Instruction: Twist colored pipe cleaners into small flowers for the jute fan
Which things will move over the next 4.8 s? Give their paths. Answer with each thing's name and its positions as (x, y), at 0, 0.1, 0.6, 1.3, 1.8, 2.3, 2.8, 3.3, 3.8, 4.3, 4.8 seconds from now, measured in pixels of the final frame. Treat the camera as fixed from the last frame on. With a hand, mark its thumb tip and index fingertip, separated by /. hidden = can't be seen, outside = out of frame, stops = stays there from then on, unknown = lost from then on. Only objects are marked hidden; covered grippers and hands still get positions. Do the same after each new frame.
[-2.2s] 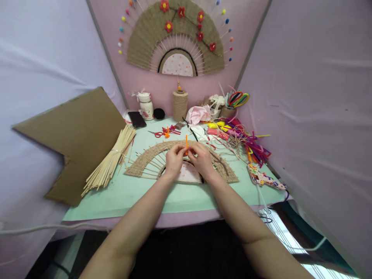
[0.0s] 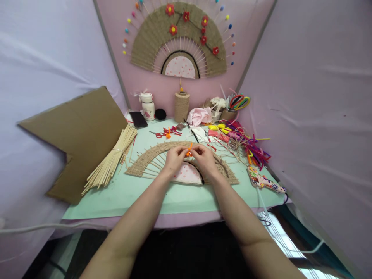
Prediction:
left hand: (189, 150)/(190, 151) (189, 151)/(191, 152) (188, 147)/(187, 148) (189, 149)/(188, 149) (190, 151)/(188, 150) (191, 150)/(189, 148) (186, 146)/(185, 145) (190, 149)/(190, 148) stops

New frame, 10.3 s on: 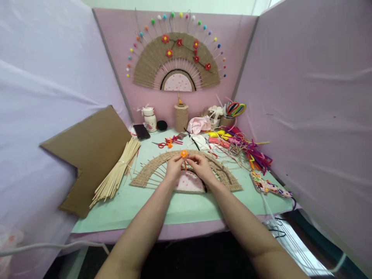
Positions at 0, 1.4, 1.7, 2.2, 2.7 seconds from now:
orange pipe cleaner flower: (184, 154) (187, 156) (186, 156) (173, 143) (177, 145)
left hand: (189, 155)/(188, 155) (188, 158)/(190, 160) (188, 157)/(188, 158) (179, 144)/(175, 143) (182, 147)/(179, 145)
right hand: (187, 160)/(186, 160) (191, 155)/(188, 153) (191, 156)/(188, 152) (199, 151)/(197, 152) (197, 151)/(195, 151)

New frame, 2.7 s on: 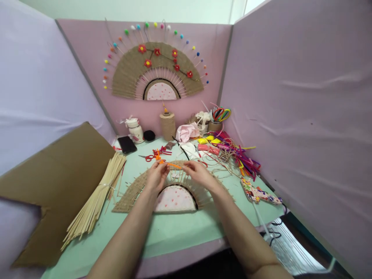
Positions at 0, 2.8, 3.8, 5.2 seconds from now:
orange pipe cleaner flower: (162, 162) (164, 172) (163, 181) (152, 159)
green and black handled scissors: (218, 115) (178, 151) (176, 167) (173, 171)
left hand: (168, 163)/(165, 161) (166, 163)/(167, 165) (167, 167)/(168, 176) (149, 161)/(148, 157)
right hand: (184, 167)/(182, 166) (180, 154)/(181, 158) (176, 176)/(179, 164) (174, 186)/(171, 172)

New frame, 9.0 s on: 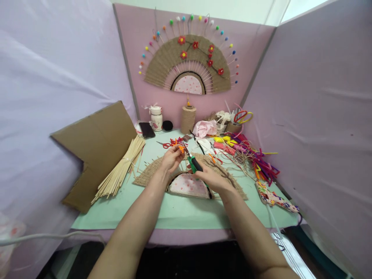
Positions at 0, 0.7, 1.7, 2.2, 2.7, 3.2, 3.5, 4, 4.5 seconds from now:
orange pipe cleaner flower: (181, 149) (182, 150) (184, 152) (187, 154) (190, 155) (191, 155) stops
green and black handled scissors: (191, 160) (193, 159) (211, 146) (219, 150) stops
left hand: (183, 149)/(180, 147) (185, 149)/(182, 147) (184, 150)/(181, 149) (188, 153)/(186, 152) (192, 156)/(189, 153) (193, 156)/(190, 154) (193, 156)/(190, 154) (194, 158)/(191, 154) (194, 157)/(193, 156)
right hand: (194, 175)/(188, 165) (197, 176)/(189, 166) (208, 153)/(216, 145) (195, 154)/(192, 153) (196, 155)/(193, 154) (195, 156)/(191, 155) (193, 157)/(190, 156) (195, 157)/(194, 157) (195, 157)/(195, 156)

